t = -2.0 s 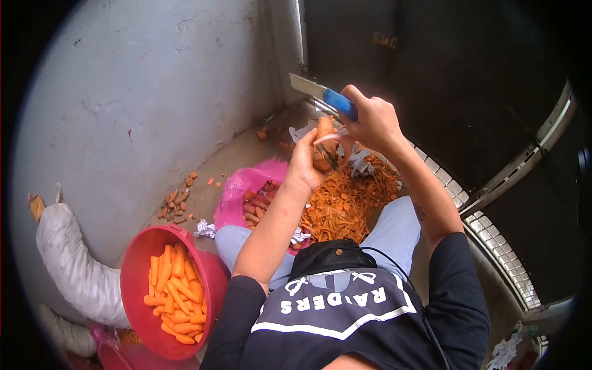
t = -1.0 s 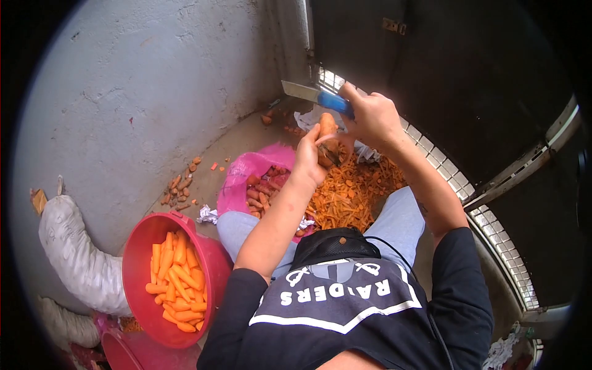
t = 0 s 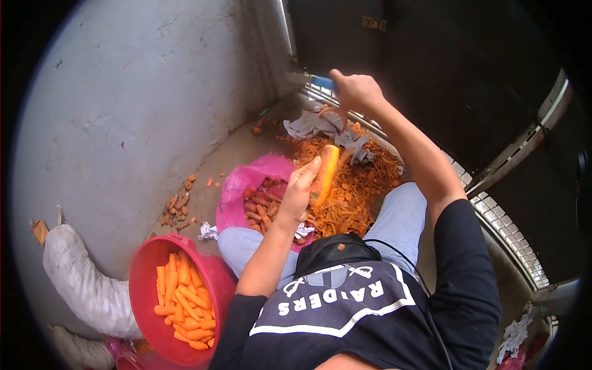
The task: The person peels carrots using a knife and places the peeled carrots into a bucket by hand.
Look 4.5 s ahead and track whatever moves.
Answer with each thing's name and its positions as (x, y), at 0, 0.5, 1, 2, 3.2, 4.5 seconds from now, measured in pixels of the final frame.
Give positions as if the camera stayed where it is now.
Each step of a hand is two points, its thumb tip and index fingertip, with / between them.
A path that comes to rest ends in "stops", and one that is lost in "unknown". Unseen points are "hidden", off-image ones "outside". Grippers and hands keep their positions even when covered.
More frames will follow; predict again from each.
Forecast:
large carrot: (325, 175) (304, 164) (305, 165) (301, 165) (306, 171) (300, 162)
blue-handled knife: (314, 80) (300, 116) (287, 122) (322, 84) (284, 111) (283, 121)
pale pink Y-shaped peeler: (335, 115) (315, 159) (311, 165) (328, 128) (311, 156) (313, 167)
left hand: (311, 155)/(327, 159) (293, 152)/(309, 148) (294, 152)/(307, 148) (287, 148)/(307, 148) (290, 156)/(309, 154) (285, 148)/(305, 145)
right hand: (337, 96)/(338, 82) (319, 130)/(320, 117) (311, 138)/(308, 120) (332, 104)/(336, 97) (308, 124)/(306, 111) (307, 134)/(305, 120)

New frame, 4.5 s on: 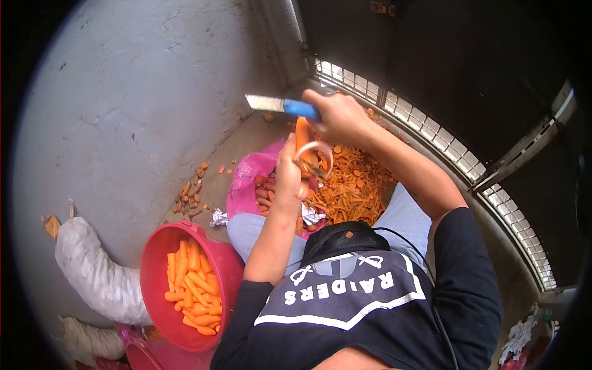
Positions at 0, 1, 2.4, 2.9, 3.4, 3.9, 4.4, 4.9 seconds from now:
large carrot: (305, 148) (306, 153) (308, 159) (305, 159) (305, 162) (306, 160) (310, 171) (308, 168)
blue-handled knife: (286, 106) (294, 114) (292, 120) (284, 114) (321, 73) (289, 127) (297, 99) (314, 95)
pale pink Y-shaped peeler: (317, 153) (315, 156) (318, 160) (314, 157) (327, 116) (317, 164) (318, 141) (326, 140)
left hand: (290, 134)/(310, 131) (293, 138)/(308, 134) (296, 147)/(309, 142) (291, 148)/(307, 143) (290, 147)/(310, 142) (294, 147)/(310, 143) (298, 151)/(312, 151) (296, 155)/(314, 153)
right hand: (311, 119)/(309, 105) (318, 127)/(317, 112) (319, 135)/(318, 116) (310, 128)/(306, 114) (332, 93)/(336, 85) (318, 138)/(315, 122) (318, 113)/(317, 101) (330, 113)/(331, 105)

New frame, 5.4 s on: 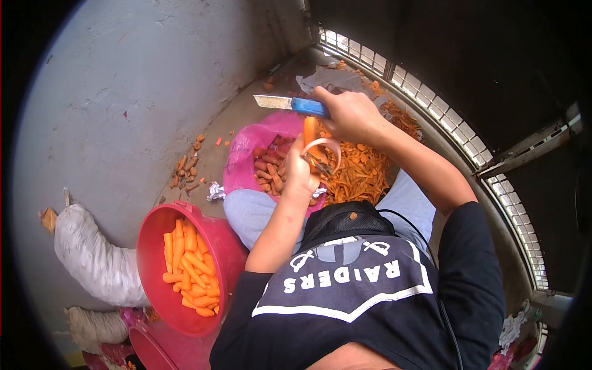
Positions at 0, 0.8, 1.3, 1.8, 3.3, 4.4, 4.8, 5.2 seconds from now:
large carrot: (313, 144) (308, 143) (319, 134) (331, 147) (328, 146) (326, 150) stops
blue-handled knife: (294, 105) (339, 50) (313, 97) (365, 55) (329, 110) (323, 111) (351, 69) (319, 107)
pale pink Y-shaped peeler: (325, 149) (341, 96) (332, 140) (360, 89) (339, 153) (335, 155) (349, 110) (331, 153)
left hand: (300, 132)/(319, 127) (296, 126)/(317, 127) (308, 118)/(322, 119) (324, 128)/(341, 137) (319, 136)/(332, 140) (315, 140)/(329, 143) (315, 138)/(330, 145) (314, 136)/(329, 138)
right hand: (324, 118)/(321, 101) (345, 73)/(349, 65) (333, 111)/(332, 96) (374, 74)/(378, 69) (347, 128)/(345, 115) (340, 127)/(340, 114) (365, 92)/(364, 85) (337, 125)/(339, 112)

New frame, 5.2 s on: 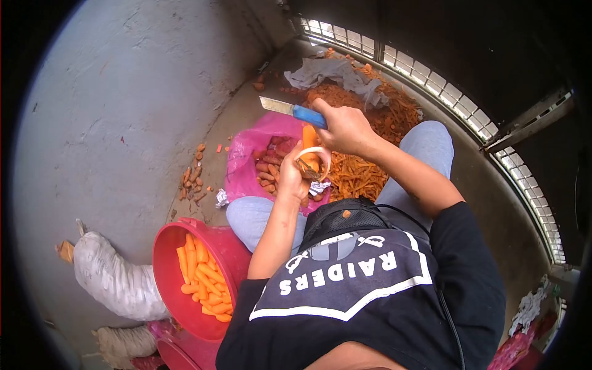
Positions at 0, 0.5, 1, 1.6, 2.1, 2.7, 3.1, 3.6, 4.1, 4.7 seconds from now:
large carrot: (310, 152) (305, 154) (307, 156) (309, 161) (312, 162) (311, 165) (306, 159) (302, 167) (298, 158) (300, 170)
blue-handled knife: (295, 111) (309, 91) (317, 74) (311, 87) (299, 96) (314, 71) (309, 72) (316, 61) (305, 89) (322, 60)
pale pink Y-shaped peeler: (315, 157) (325, 140) (324, 120) (329, 133) (323, 139) (330, 110) (324, 114) (326, 100) (322, 138) (330, 99)
left hand: (298, 141)/(314, 140) (295, 142)/(312, 144) (295, 147)/(312, 151) (302, 149)/(317, 154) (303, 149)/(318, 152) (304, 155)/(317, 156) (305, 157)/(304, 151) (293, 157)/(307, 156) (286, 150)/(308, 147) (289, 158)/(306, 162)
right hand: (317, 127)/(317, 113) (330, 113)/(330, 98) (333, 99)/(337, 84) (334, 106)/(332, 93) (328, 111)/(326, 99) (339, 89)/(340, 77) (332, 96)/(335, 80) (335, 81)/(343, 70) (320, 106)/(325, 100) (339, 76)/(340, 66)

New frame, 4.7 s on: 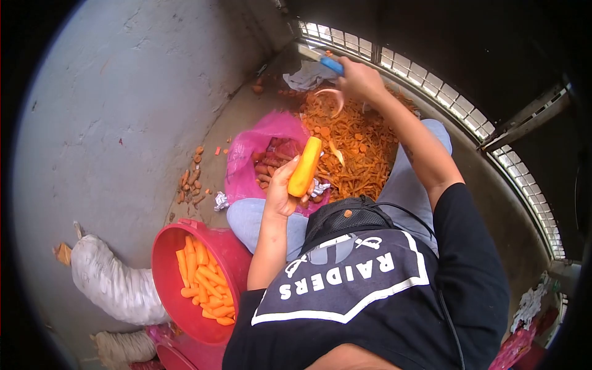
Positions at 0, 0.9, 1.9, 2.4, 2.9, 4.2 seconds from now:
large carrot: (304, 167) (301, 160) (300, 161) (303, 158) (300, 158) (324, 139)
blue-handled knife: (324, 60) (298, 89) (293, 82) (285, 117) (310, 80) (342, 97)
pale pink Y-shaped peeler: (332, 98) (315, 135) (313, 117) (309, 161) (320, 124) (362, 145)
left hand: (293, 156)/(310, 159) (288, 149)/(309, 153) (287, 153)/(304, 153) (289, 145)/(306, 141) (286, 148)/(305, 149) (332, 155)/(330, 142)
right hand: (341, 76)/(342, 67) (323, 108)/(322, 97) (319, 98)/(321, 85) (309, 130)/(308, 117) (328, 102)/(329, 91) (334, 117)/(326, 121)

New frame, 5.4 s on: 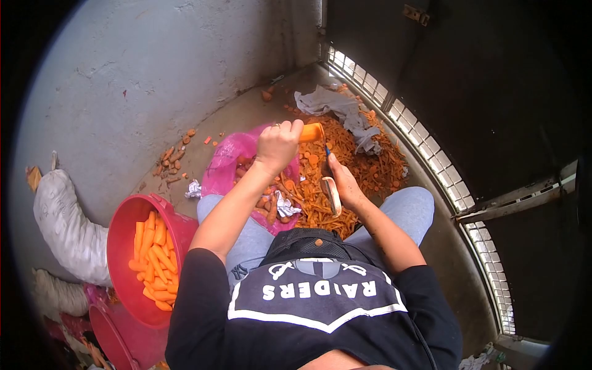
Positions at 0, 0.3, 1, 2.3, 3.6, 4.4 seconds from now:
large carrot: (303, 133) (302, 134) (317, 125) (302, 189) (188, 198) hidden
blue-handled knife: (327, 148) (323, 147) (320, 161) (361, 120) (307, 152) (326, 151)
pale pink Y-shaped peeler: (331, 194) (329, 187) (321, 174) (348, 152) (308, 177) (326, 175)
left hand: (289, 135)/(293, 131) (288, 136)/(293, 131) (311, 126)/(307, 122) (304, 169)/(311, 190) (168, 192)/(185, 186) (100, 246)/(106, 242)
right hand: (332, 153)/(325, 180) (329, 153)/(318, 178) (321, 154)/(314, 178) (359, 132)/(369, 132) (306, 167)/(310, 170) (322, 163)/(325, 167)

